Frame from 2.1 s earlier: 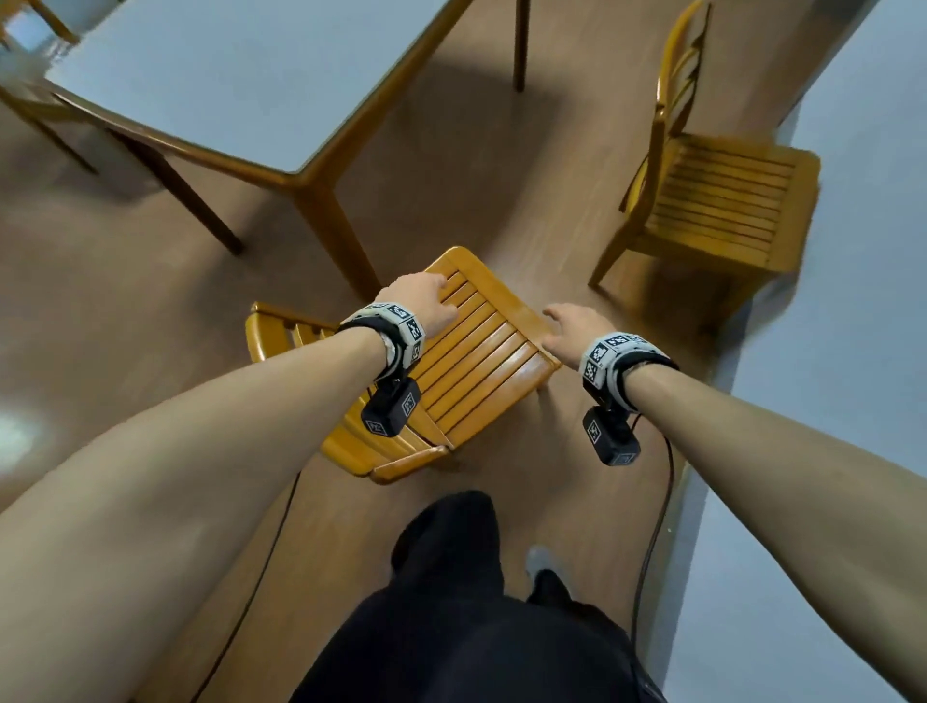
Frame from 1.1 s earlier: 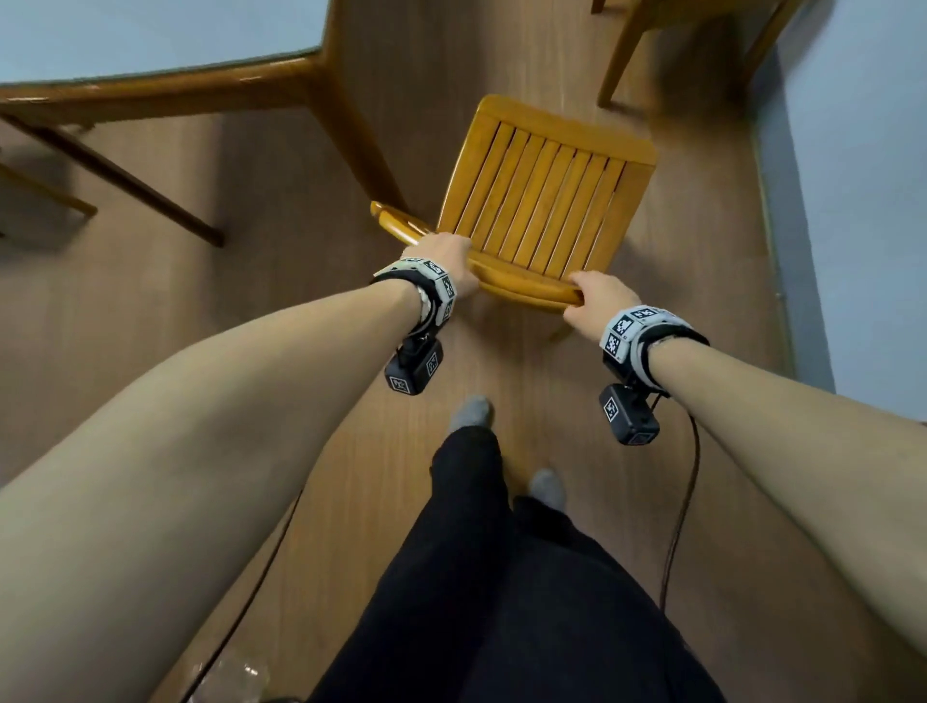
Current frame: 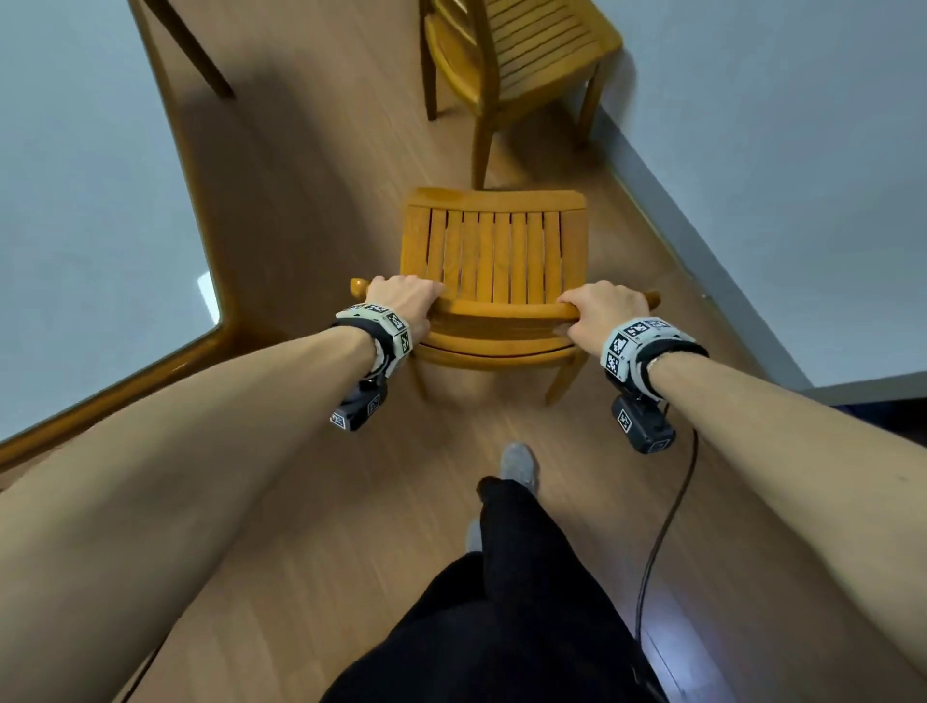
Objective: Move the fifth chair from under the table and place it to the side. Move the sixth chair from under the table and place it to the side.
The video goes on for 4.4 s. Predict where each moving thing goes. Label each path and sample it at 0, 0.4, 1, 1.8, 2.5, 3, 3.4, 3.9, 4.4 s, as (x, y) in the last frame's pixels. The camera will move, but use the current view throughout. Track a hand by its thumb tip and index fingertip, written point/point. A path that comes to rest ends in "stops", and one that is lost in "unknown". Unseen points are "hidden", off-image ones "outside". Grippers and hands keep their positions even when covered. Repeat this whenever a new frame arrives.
yellow wooden slatted chair: (495, 283) (525, 203) (583, 93) (597, 55) outside (519, 8) (519, 8) hidden hidden
left hand: (424, 313)/(437, 302) (447, 195)/(460, 199) (504, 65)/(510, 74) (508, 51)/(517, 60) (421, 6)/outside (81, 49)/(82, 35) outside outside outside
right hand: (555, 323)/(566, 322) (568, 223)/(579, 228) (589, 134)/(595, 140) (567, 119)/(569, 117) (536, 56)/(537, 46) (257, 53)/(246, 39) outside outside outside

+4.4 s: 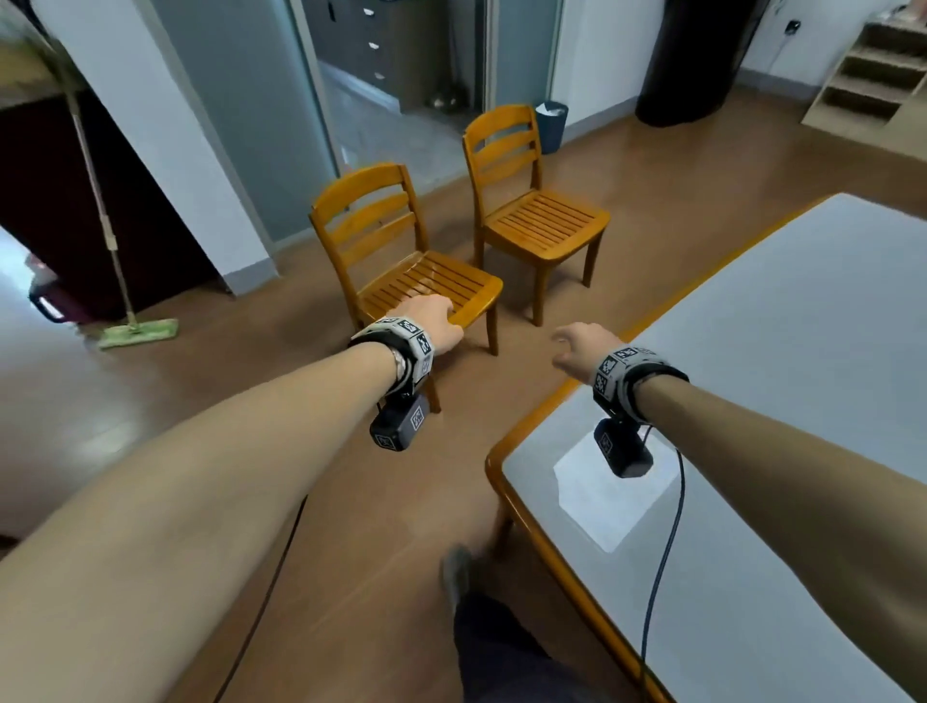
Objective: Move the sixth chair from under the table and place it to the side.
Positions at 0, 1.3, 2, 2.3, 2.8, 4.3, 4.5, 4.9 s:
yellow wooden slatted chair: (410, 275) (410, 275) (410, 275) (410, 275) (410, 275) (355, 299) (341, 326) (353, 404)
left hand: (459, 328)/(452, 310) (304, 97)/(311, 97) (345, 67)/(347, 70) (385, 78)/(390, 82) (385, 138)/(397, 145) (348, 189)/(346, 194) (341, 213)/(338, 219) (358, 276)/(356, 284)
right hand: (560, 359)/(553, 342) (361, 122)/(368, 127) (386, 98)/(394, 104) (388, 116)/(395, 124) (344, 170)/(356, 183) (284, 198)/(282, 200) (270, 221)/(272, 223) (284, 290)/(285, 302)

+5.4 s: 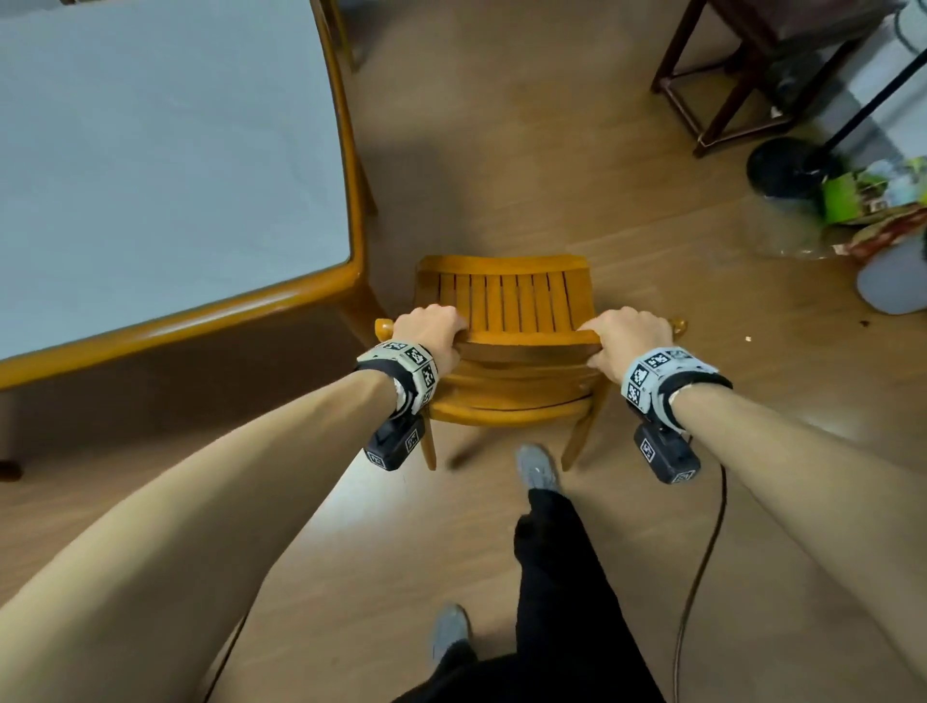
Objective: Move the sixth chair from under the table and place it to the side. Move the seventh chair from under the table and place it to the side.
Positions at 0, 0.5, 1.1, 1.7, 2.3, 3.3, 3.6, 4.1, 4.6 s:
yellow wooden slatted chair: (507, 336) (496, 208) (444, 61) outside outside outside outside outside hidden
left hand: (454, 349)/(462, 340) (461, 181)/(463, 176) outside outside outside outside outside outside outside
right hand: (589, 358)/(582, 343) (570, 163)/(565, 158) outside outside outside outside outside outside outside

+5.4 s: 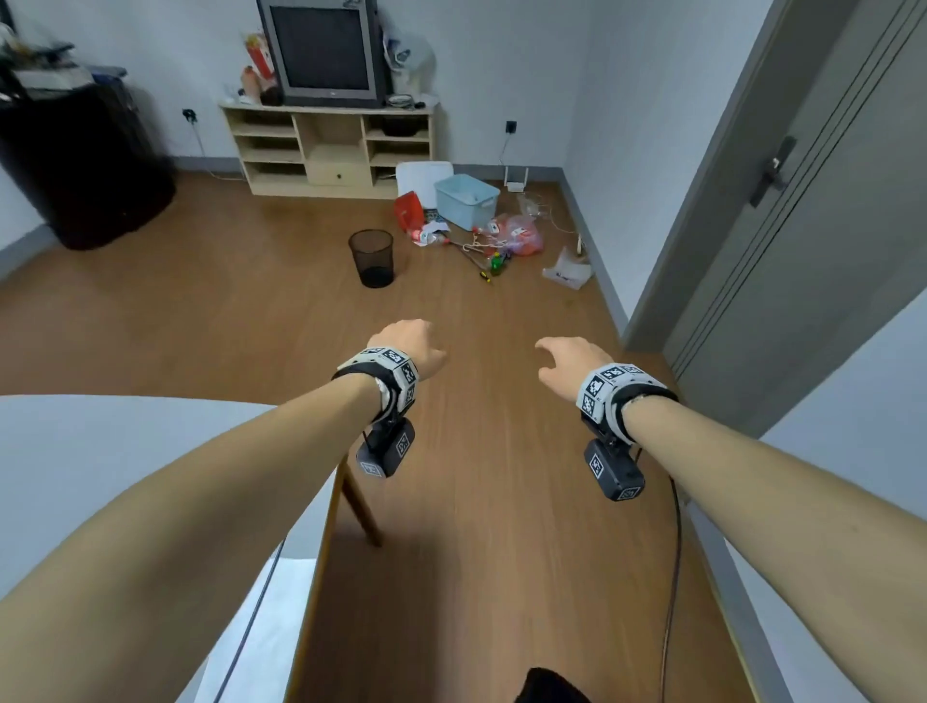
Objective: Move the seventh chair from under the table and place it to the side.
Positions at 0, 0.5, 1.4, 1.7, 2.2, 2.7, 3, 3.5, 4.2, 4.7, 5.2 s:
left hand: (441, 352)/(430, 336) (424, 209)/(414, 208) (235, 145)/(227, 147) (144, 155)/(134, 158) outside outside outside outside outside outside outside
right hand: (548, 368)/(537, 343) (483, 213)/(474, 204) (286, 145)/(280, 142) (194, 148)/(185, 146) outside outside outside outside outside outside outside

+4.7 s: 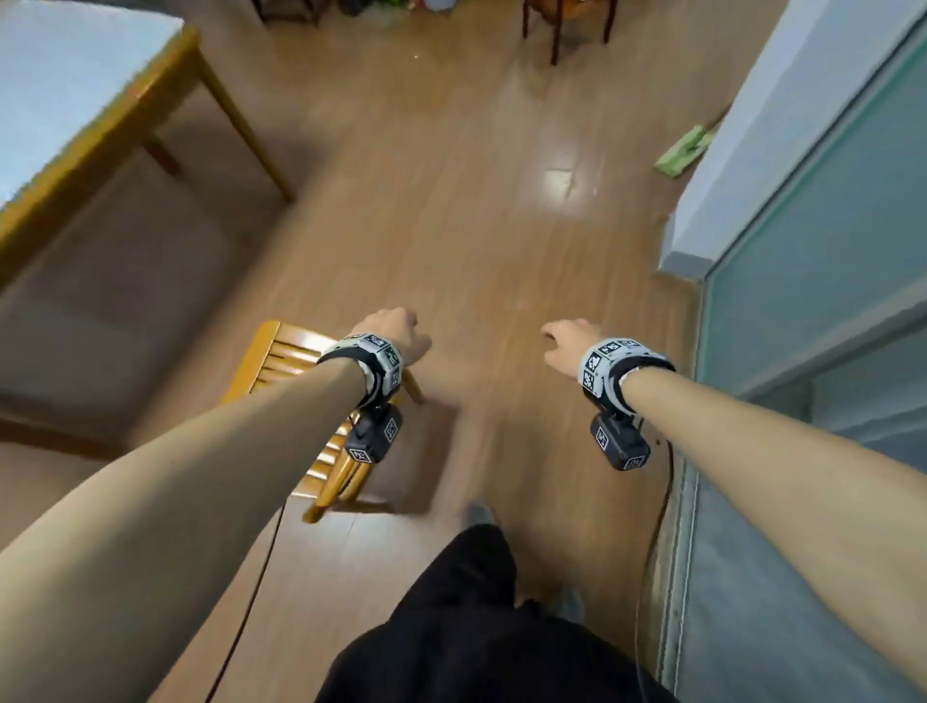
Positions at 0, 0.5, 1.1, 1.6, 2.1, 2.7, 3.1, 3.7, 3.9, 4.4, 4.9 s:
yellow wooden slatted chair: (307, 413) (307, 413) (322, 409) (323, 413) (286, 399) (241, 391) (188, 426) (52, 550) (12, 564) outside outside
left hand: (423, 340)/(415, 328) (308, 383)/(296, 385) (376, 441)/(360, 447) (360, 463)/(346, 457) (256, 424)/(260, 422) (81, 368)/(62, 368) (43, 415)/(34, 422) outside outside outside outside
right hand: (555, 349)/(546, 330) (416, 329)/(400, 324) (413, 339)/(400, 345) (397, 362)/(385, 368) (308, 323)/(304, 331) (151, 286)/(140, 275) (76, 317)/(66, 317) outside outside outside outside

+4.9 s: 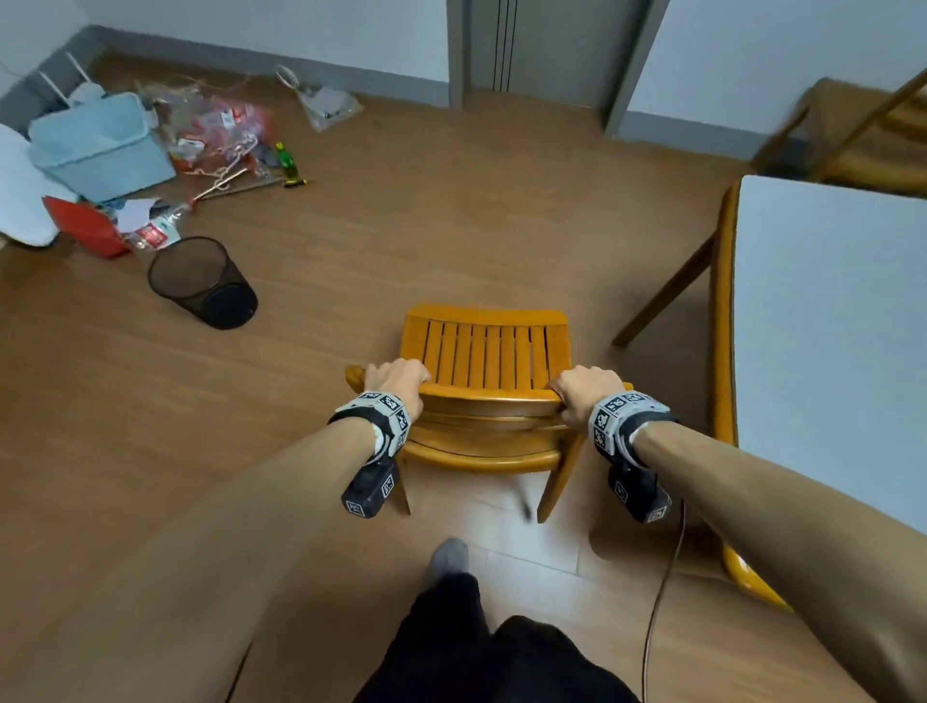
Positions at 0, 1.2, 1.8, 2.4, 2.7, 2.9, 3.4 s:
yellow wooden slatted chair: (485, 388) (633, 55) (728, 3) outside outside (828, 2) (824, 23)
left hand: (421, 403)/(425, 388) (586, 51)/(591, 48) (686, 2)/outside outside outside/(792, 6) (791, 21)/(797, 29) (788, 51)/(793, 56)
right hand: (558, 411)/(551, 403) (666, 84)/(661, 88) (757, 31)/(751, 35) (836, 4)/(831, 4) (868, 17)/(863, 17) (868, 31)/(865, 33) (868, 55)/(859, 57)

